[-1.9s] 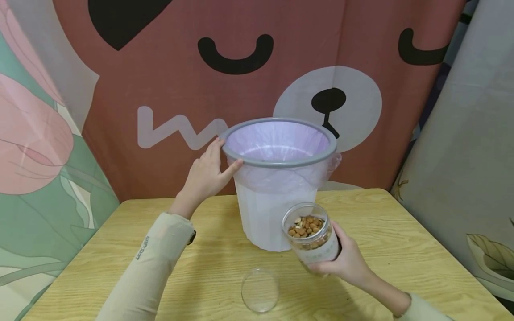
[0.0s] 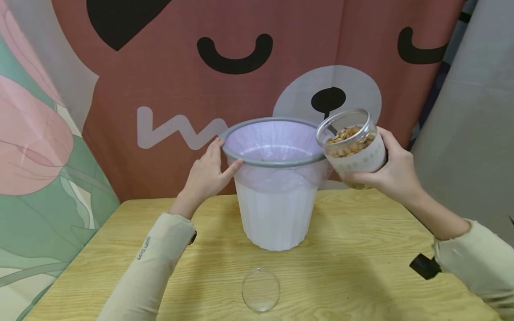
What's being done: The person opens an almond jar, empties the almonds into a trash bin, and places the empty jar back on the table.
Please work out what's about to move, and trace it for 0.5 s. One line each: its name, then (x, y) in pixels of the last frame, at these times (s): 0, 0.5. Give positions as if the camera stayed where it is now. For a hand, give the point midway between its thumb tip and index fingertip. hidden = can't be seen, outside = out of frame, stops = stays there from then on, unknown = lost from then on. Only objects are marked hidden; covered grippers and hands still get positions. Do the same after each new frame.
clear almond jar with white label: (353, 147) (346, 121)
right hand: (358, 153) (355, 128)

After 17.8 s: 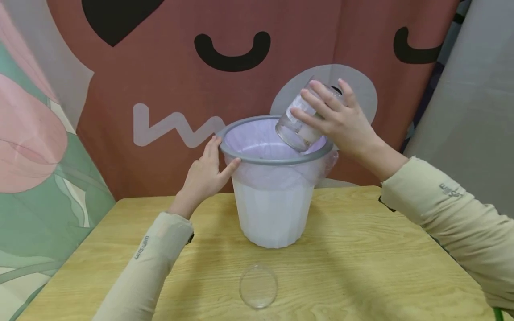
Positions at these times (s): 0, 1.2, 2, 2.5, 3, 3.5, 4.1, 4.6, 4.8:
clear almond jar with white label: (306, 118) (315, 111) (327, 112) (336, 119) (346, 128) (351, 140) (351, 156) (350, 165) (346, 169)
right hand: (314, 101) (323, 108) (345, 116) (349, 130) (355, 140) (357, 150) (355, 166) (351, 175) (347, 180)

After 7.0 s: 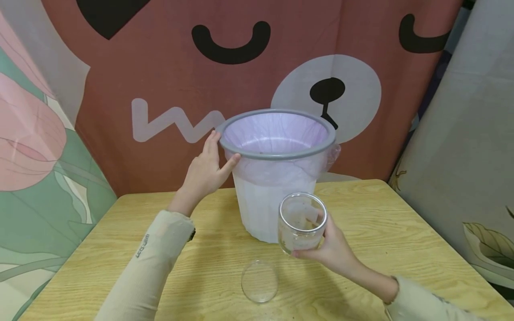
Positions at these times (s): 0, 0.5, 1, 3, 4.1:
clear almond jar with white label: (302, 224) (302, 235) (300, 242) (300, 254) hidden
right hand: (302, 230) (302, 240) (301, 246) (301, 259) unknown

